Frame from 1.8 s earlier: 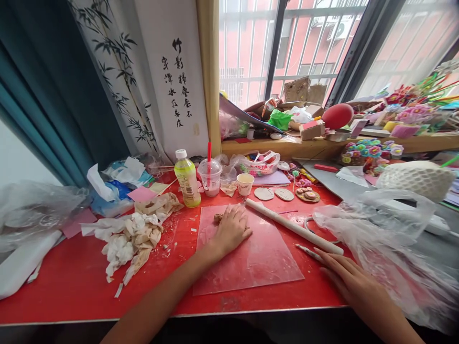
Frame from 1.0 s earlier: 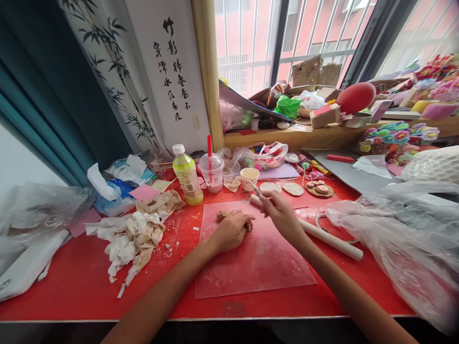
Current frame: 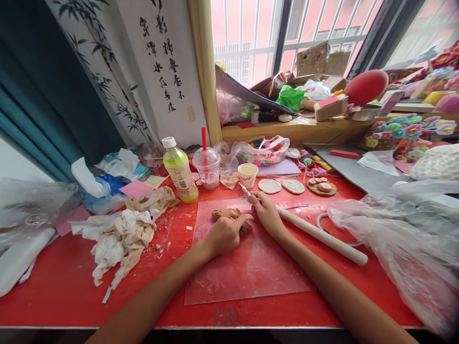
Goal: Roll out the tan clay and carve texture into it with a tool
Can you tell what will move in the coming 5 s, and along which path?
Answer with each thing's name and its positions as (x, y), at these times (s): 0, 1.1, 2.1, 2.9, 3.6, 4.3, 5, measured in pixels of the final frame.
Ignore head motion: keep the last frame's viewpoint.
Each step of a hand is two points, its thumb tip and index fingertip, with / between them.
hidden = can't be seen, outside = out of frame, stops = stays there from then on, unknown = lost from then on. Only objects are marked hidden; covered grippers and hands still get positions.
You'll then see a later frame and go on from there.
small tan clay piece: (244, 228) (238, 231) (235, 233) (234, 234) (239, 245) (241, 244) hidden
left hand: (237, 228)/(254, 220) (231, 224)/(245, 225) (218, 219)/(230, 221) (218, 239)/(234, 218) (218, 243)/(240, 230) (246, 249)/(241, 232) (246, 244)/(251, 232)

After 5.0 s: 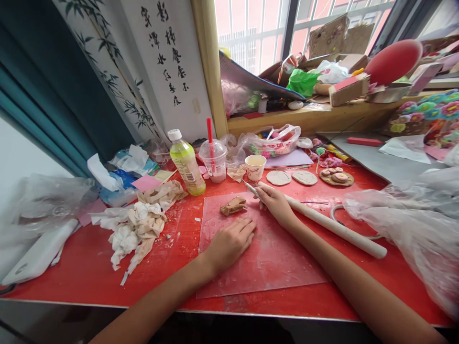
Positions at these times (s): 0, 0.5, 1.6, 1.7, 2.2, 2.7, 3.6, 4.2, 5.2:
left hand: (253, 235)/(258, 224) (250, 234)/(255, 227) (245, 226)/(252, 222) (242, 225)/(251, 219) (241, 237)/(247, 230) (234, 240)/(247, 231) (229, 202)/(230, 186) (235, 211)/(227, 203) (236, 212)/(230, 207)
right hand: (257, 188)/(256, 198) (257, 188)/(255, 198) (256, 189)/(255, 198) (256, 188)/(255, 198) (256, 189)/(254, 198) (255, 189)/(253, 198) (250, 193)/(247, 194) (236, 209)/(232, 210) (237, 208)/(236, 211)

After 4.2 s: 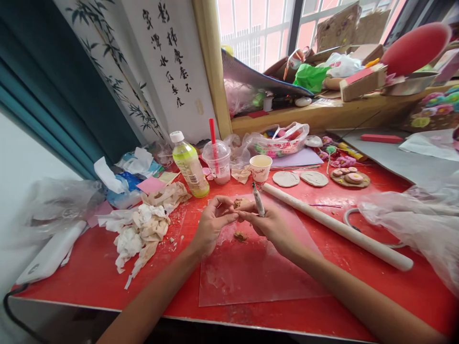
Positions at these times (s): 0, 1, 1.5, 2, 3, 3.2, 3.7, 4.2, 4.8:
gray carving tool: (258, 201) (259, 201) (263, 198) (258, 200) (259, 202) (257, 204) (255, 204) (268, 188) (254, 196)
left hand: (239, 215)/(231, 207) (240, 217)/(234, 211) (235, 209)/(236, 203) (234, 207)/(233, 201) (243, 213)/(242, 214) (244, 215)/(242, 216) (245, 217)/(243, 218) (231, 209)/(231, 210) (239, 218)/(251, 204)
right hand: (240, 214)/(236, 215) (241, 212)/(240, 216) (248, 204)/(251, 217) (249, 207)/(247, 220) (240, 214)/(242, 222) (239, 214)/(243, 223) (239, 212)/(249, 224) (261, 193)/(262, 202) (258, 201)/(255, 187)

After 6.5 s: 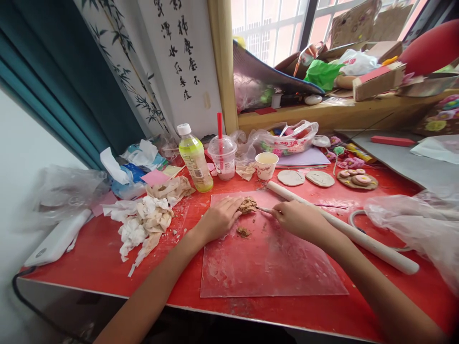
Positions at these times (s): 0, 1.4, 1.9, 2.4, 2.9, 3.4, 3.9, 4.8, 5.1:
left hand: (241, 214)/(245, 200) (236, 198)/(242, 205) (243, 208)/(241, 209) (251, 231)/(246, 222) (247, 224)/(245, 222) (244, 223)/(241, 221) (247, 227)/(245, 224) (240, 209)/(243, 197) (245, 213)/(247, 199)
right hand: (272, 210)/(279, 221) (269, 207)/(272, 213) stops

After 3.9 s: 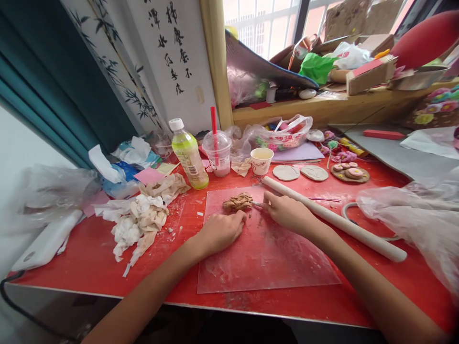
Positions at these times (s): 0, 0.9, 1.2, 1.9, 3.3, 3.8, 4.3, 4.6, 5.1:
large tan clay lump: (238, 203) (244, 202) (243, 201) (242, 206) (250, 221) stops
gray carving tool: (260, 204) (260, 206) (260, 200) (258, 187) (272, 188) (263, 199) (265, 198) (270, 196) (272, 193)
left hand: (243, 223)/(241, 220) (236, 205)/(239, 193) (241, 209)/(242, 195) (244, 216)/(246, 199) (255, 234)/(256, 207) (255, 233)/(256, 208) (254, 233)/(257, 209) (254, 232)/(256, 209) (254, 232)/(254, 205)

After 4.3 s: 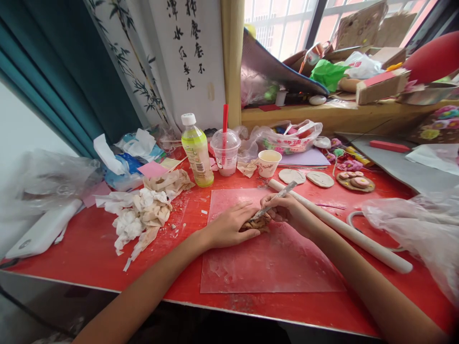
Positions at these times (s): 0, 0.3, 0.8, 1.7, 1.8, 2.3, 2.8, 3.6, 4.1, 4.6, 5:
gray carving tool: (274, 201) (279, 198) (282, 196) (281, 199) (282, 199) (289, 202) (319, 197) (302, 209) (279, 211) (281, 211) (274, 220)
left hand: (261, 234)/(263, 211) (260, 234)/(263, 211) (260, 234)/(260, 206) (255, 217)/(261, 214) (256, 217)/(262, 213) (244, 199)/(253, 205) (253, 212)/(260, 211) (248, 204)/(253, 211) (250, 205)/(254, 216) stops
right hand: (266, 203)/(269, 210) (270, 201)/(275, 209) (273, 199)/(275, 205) (270, 208)/(271, 214) (270, 209)/(270, 215) (265, 202)/(270, 221) (284, 193)/(287, 214) (278, 200)/(279, 220) (257, 209)/(265, 224) (258, 209)/(266, 224) (253, 216)/(259, 229)

